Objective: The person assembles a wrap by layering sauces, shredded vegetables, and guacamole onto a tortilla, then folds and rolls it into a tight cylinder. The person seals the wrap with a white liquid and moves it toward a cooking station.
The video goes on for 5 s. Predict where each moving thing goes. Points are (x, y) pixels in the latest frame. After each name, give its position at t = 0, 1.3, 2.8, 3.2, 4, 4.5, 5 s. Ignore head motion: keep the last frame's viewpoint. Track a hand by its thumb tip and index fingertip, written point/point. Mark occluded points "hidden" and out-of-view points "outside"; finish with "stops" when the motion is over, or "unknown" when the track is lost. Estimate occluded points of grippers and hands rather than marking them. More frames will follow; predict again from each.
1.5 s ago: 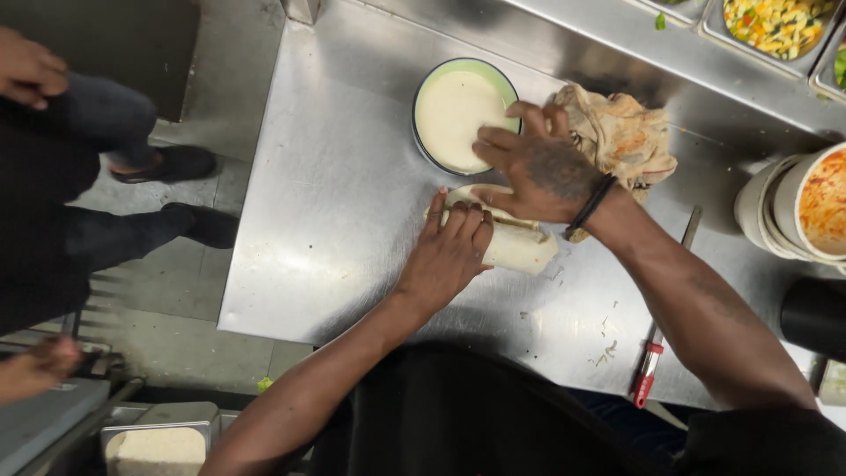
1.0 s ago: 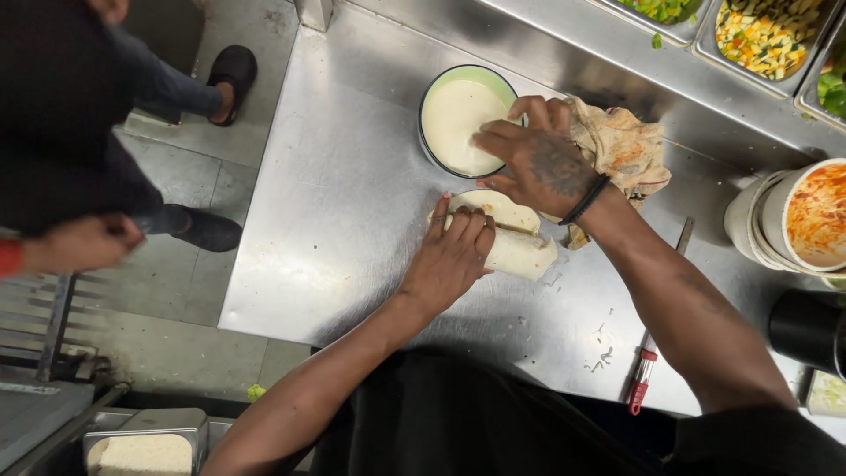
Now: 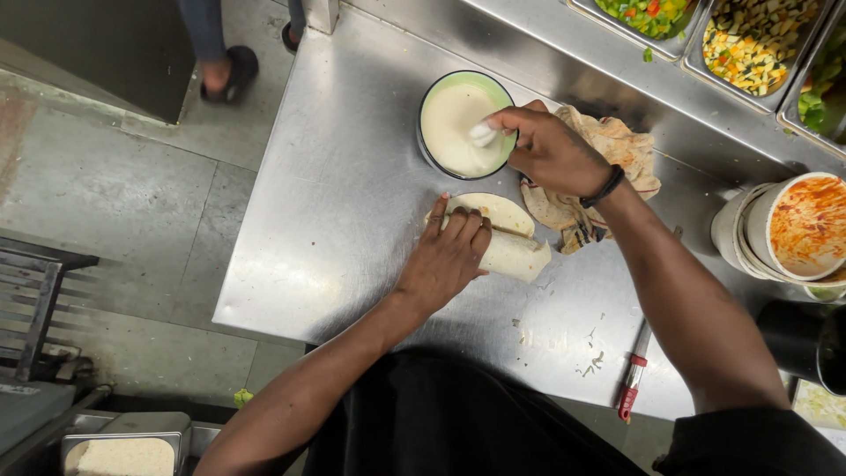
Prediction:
filled tortilla wrap: (490, 241) (482, 242) (470, 245) stops
left hand: (483, 277)/(481, 219) (479, 280)/(467, 226) (468, 282)/(456, 227) (471, 283)/(456, 228) (469, 283)/(459, 228) (467, 274)/(466, 227) (460, 278)/(468, 227)
right hand: (510, 156)/(485, 126) (539, 227)/(490, 219) (523, 282)/(531, 256) (528, 267)/(526, 256) (470, 282)/(526, 246) (490, 287)/(526, 237) (479, 281)/(511, 231)

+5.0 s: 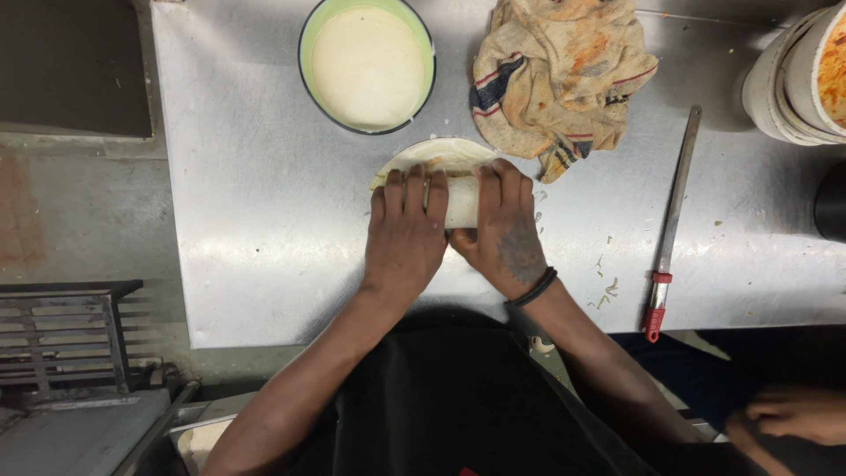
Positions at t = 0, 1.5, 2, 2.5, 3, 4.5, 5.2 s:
filled tortilla wrap: (443, 192) (459, 197) (455, 198) (451, 198) (447, 195) stops
left hand: (442, 230)/(433, 174) (463, 216)/(468, 181) (461, 227)/(464, 187) (452, 228)/(456, 187) (458, 232)/(453, 180) (423, 232)/(386, 184) (446, 246)/(402, 182)
right hand: (462, 229)/(482, 166) (466, 186)/(415, 177) (472, 176)/(415, 173) (525, 179)/(480, 167) (538, 175)/(510, 149) (488, 215)/(516, 177) (503, 193)/(505, 179)

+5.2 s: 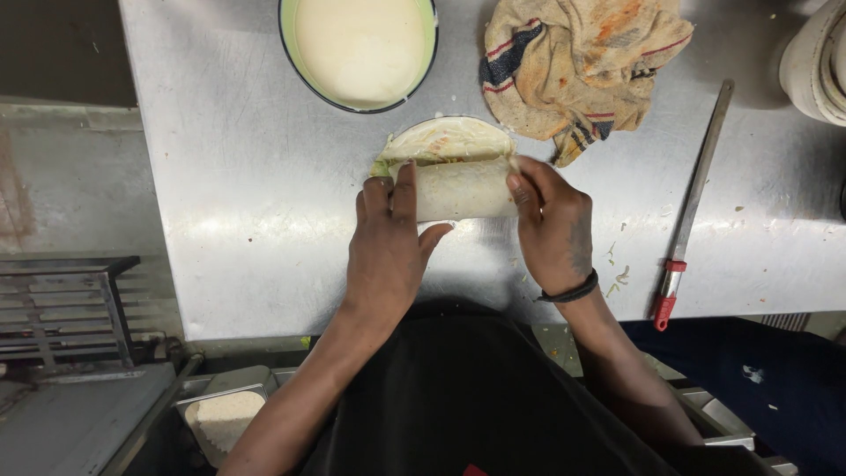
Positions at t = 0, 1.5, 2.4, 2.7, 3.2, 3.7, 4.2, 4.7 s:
filled tortilla wrap: (446, 178) (447, 173) (447, 162) (453, 158) stops
left hand: (450, 232)/(403, 163) (447, 209)/(424, 158) (431, 193)/(426, 144) (437, 199)/(439, 141) (439, 197)/(437, 136) (435, 199)/(431, 147) (442, 188)/(448, 124) (439, 177)/(449, 131)
right hand: (513, 176)/(515, 161) (474, 216)/(506, 156) (475, 207)/(491, 144) (475, 206)/(489, 141) (470, 197)/(475, 134) (471, 200)/(475, 140) (471, 196)/(476, 133) (458, 178)/(457, 128)

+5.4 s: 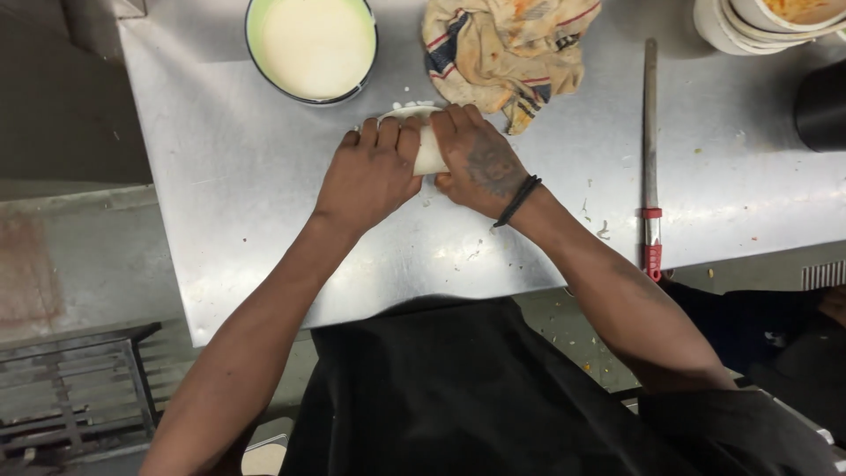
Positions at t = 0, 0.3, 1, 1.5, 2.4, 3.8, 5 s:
filled tortilla wrap: (419, 145) (423, 152) (421, 167) (418, 167) (425, 171) (424, 167) (420, 162)
left hand: (410, 172)/(403, 129) (415, 175)/(406, 136) (431, 201)/(419, 147) (375, 206)/(339, 174) (397, 206)/(366, 188) (391, 188)/(369, 165) (383, 164)/(361, 152)
right hand: (446, 176)/(436, 128) (446, 181)/(436, 130) (446, 201)/(432, 139) (464, 187)/(490, 142) (480, 192)/(493, 159) (472, 171)/(477, 149) (460, 141)/(461, 142)

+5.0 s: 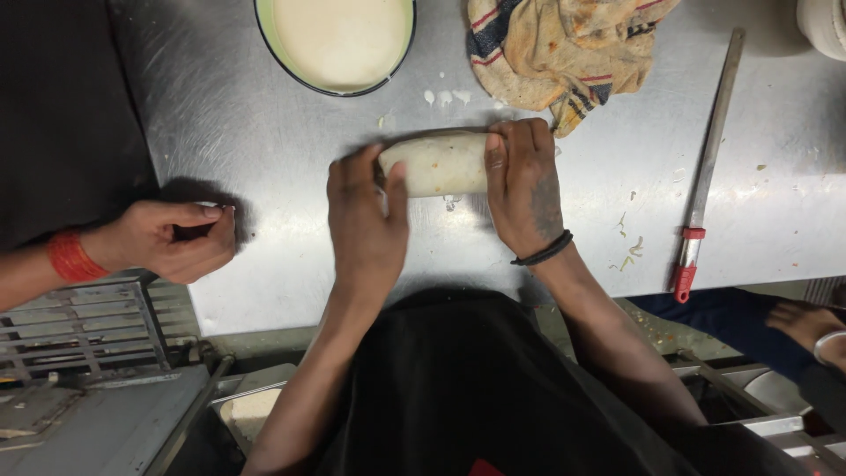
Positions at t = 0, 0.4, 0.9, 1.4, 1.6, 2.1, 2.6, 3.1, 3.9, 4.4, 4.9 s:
filled tortilla wrap: (448, 164) (449, 160) (452, 158) (450, 155) (454, 157) (453, 159) (454, 156) (455, 147) (437, 142) stops
stained beige cloth: (563, 48) (563, 48) (563, 48) (563, 48) (563, 48) (563, 48) (563, 48) (563, 48) (584, 7) (701, 115) (654, 69)
left hand: (406, 160)/(382, 140) (375, 189)/(363, 152) (420, 180)/(386, 135) (455, 198)/(438, 124) (452, 189)/(437, 124) (449, 192)/(437, 132) (465, 190)/(460, 120) (456, 174)/(447, 112) (557, 135)/(552, 31) (730, 98)/(722, 37) (484, 198)/(511, 115)
right hand: (493, 137)/(494, 134) (497, 134)/(497, 130) (497, 127)/(498, 125) (486, 132)/(495, 119) (466, 188)/(479, 118) (469, 197)/(474, 127) (471, 193)/(474, 121) (474, 181)/(475, 110) outside (779, 94)/(778, 41) (619, 61)/(656, 25)

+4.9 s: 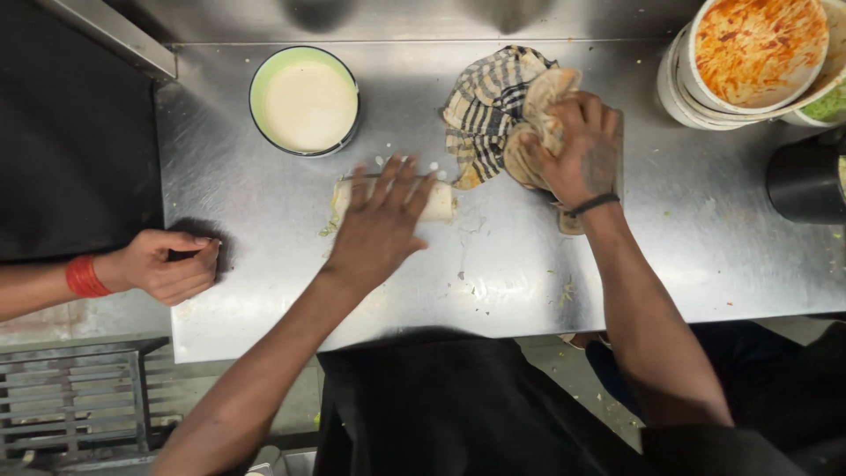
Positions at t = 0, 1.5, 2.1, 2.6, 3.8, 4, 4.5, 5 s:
filled tortilla wrap: (394, 200) (399, 187) (404, 172) (402, 174) (425, 218) (439, 236) (561, 333) (673, 443)
left hand: (435, 245)/(448, 175) (419, 219)/(415, 158) (418, 202)/(416, 157) (422, 207)/(423, 147) (440, 170)/(471, 178) (459, 188)/(488, 196) (580, 278)/(594, 286) (682, 377)/(685, 389)
right hand: (539, 139)/(561, 112) (459, 212)/(458, 178) (465, 183)/(449, 162) (469, 183)/(454, 160) (408, 290)/(448, 210) (417, 303)/(468, 235) (536, 381)/(584, 366) outside

